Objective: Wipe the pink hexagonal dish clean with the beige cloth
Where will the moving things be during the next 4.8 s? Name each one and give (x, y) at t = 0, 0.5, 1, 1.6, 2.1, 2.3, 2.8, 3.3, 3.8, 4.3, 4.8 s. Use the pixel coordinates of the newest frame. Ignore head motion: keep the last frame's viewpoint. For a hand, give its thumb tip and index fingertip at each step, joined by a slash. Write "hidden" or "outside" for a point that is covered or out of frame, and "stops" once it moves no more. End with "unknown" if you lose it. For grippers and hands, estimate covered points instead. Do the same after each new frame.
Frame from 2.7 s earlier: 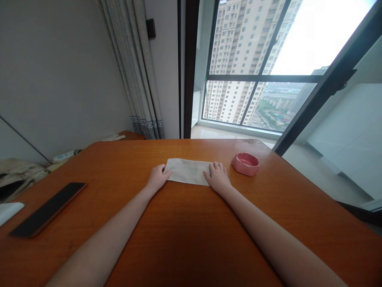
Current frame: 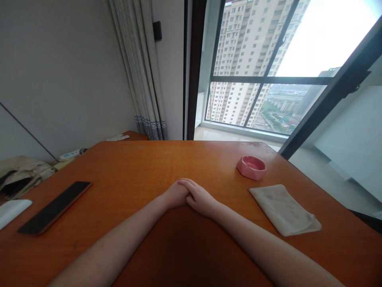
pink hexagonal dish: (251, 167) (251, 167) (251, 167) (251, 167) (249, 165) (231, 161) (192, 172) (137, 160) (137, 162) (138, 163) (137, 166)
beige cloth: (283, 210) (283, 210) (283, 210) (283, 210) (283, 210) (283, 210) (283, 210) (283, 210) (283, 210) (275, 212) (269, 209)
left hand: (189, 195)/(196, 194) (190, 194)/(195, 193) (191, 195)/(197, 193) (197, 193)/(187, 199) (197, 193)/(187, 198) (195, 187)/(194, 182) (188, 185)/(185, 182) (145, 169)/(140, 162) (144, 171)/(140, 166) (144, 172)/(140, 167) (173, 177)/(175, 173)
right hand: (190, 198)/(176, 183) (190, 197)/(177, 184) (191, 197)/(178, 184) (224, 171)/(227, 159) (244, 171)/(247, 174) (230, 171)/(232, 172) (204, 186)/(202, 174) (211, 182)/(207, 179) (222, 174)/(217, 171) (255, 184)/(251, 178) (256, 193)/(252, 191)

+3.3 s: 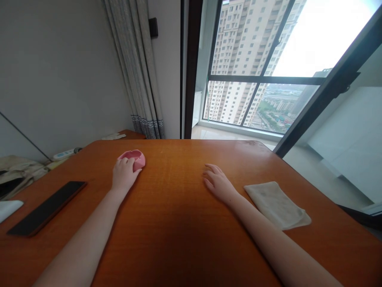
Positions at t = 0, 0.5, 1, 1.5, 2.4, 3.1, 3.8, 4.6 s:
beige cloth: (276, 205) (276, 205) (267, 208) (262, 205) (120, 207) (107, 208) stops
left hand: (141, 168)/(136, 161) (140, 170)/(135, 165) (139, 171)/(136, 166) (168, 176)/(170, 171) (152, 204)/(153, 185) (193, 177)/(194, 171) (194, 181)/(199, 179) (143, 167)/(138, 157)
right hand: (206, 179)/(202, 177) (217, 172)/(213, 169) (250, 181)/(246, 176) (250, 190)/(247, 188) (206, 178)/(205, 171) (204, 170)/(199, 163) (194, 177)/(187, 173) (198, 176)/(190, 171)

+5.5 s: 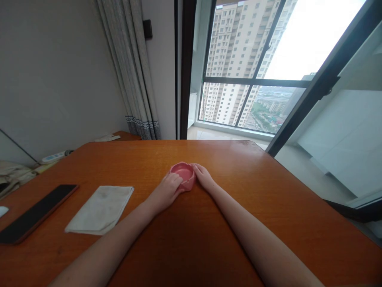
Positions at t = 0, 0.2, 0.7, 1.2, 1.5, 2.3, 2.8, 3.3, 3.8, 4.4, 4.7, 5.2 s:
pink hexagonal dish: (183, 175) (182, 177) (183, 179) (182, 179) (182, 177) (178, 174) (173, 168) stops
beige cloth: (101, 210) (101, 210) (101, 210) (138, 193) (160, 183) (183, 177) (179, 173) (182, 176) stops
left hand: (184, 188)/(182, 188) (183, 190)/(182, 190) (155, 179)/(160, 170) unknown
right hand: (191, 165)/(186, 166) (189, 168)/(185, 169) (190, 168)/(185, 171) (194, 162)/(187, 166) (175, 177)/(173, 165) (179, 192)/(180, 187) (177, 184)/(176, 187) (177, 184)/(176, 185) stops

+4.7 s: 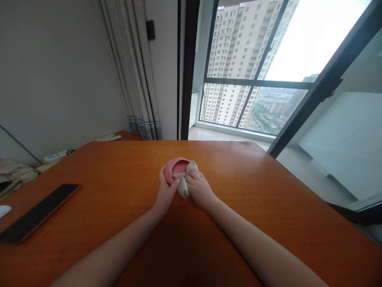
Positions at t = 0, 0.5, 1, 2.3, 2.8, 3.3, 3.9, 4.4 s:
beige cloth: (186, 178) (185, 177) (185, 181) (183, 180) (186, 178) (197, 169) (185, 179) (187, 178)
left hand: (176, 175)/(166, 163) (176, 174)/(168, 162) (179, 175)/(174, 164) (174, 175)/(172, 162) (177, 174)/(168, 162) (174, 174)/(173, 165) (172, 168)/(178, 165) (170, 167)/(182, 166)
right hand: (183, 185)/(182, 185) (183, 185)/(181, 185) (182, 187)/(179, 186) (182, 188)/(181, 188) (184, 185)/(182, 185) (196, 178)/(191, 165) (185, 184)/(179, 176) (185, 184)/(179, 177)

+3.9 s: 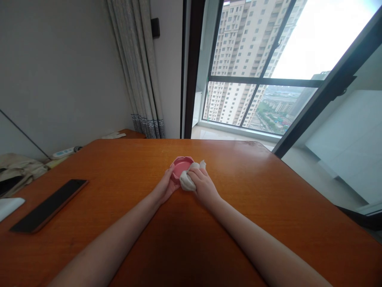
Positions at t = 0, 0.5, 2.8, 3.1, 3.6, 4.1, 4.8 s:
pink hexagonal dish: (181, 169) (182, 169) (181, 173) (182, 169) (182, 176) (189, 179) (183, 172)
beige cloth: (190, 177) (192, 176) (189, 179) (184, 180) (200, 169) (203, 166) (201, 172)
right hand: (189, 182)/(183, 174) (190, 182)/(183, 175) (187, 185)/(185, 186) (184, 184)/(182, 183) (197, 171)/(191, 169) (198, 168)/(193, 165) (197, 171)/(193, 169)

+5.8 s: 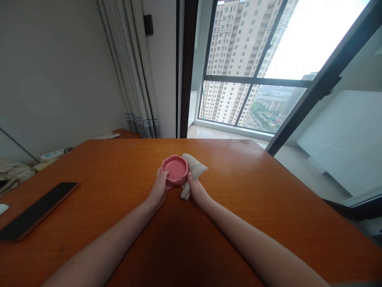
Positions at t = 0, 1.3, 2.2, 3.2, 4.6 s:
pink hexagonal dish: (175, 171) (183, 175) (177, 175) (180, 177) (179, 177)
beige cloth: (194, 170) (199, 164) (195, 169) (196, 176) (196, 178)
right hand: (189, 170)/(182, 175) (193, 167)/(189, 165) (192, 167)/(186, 169) stops

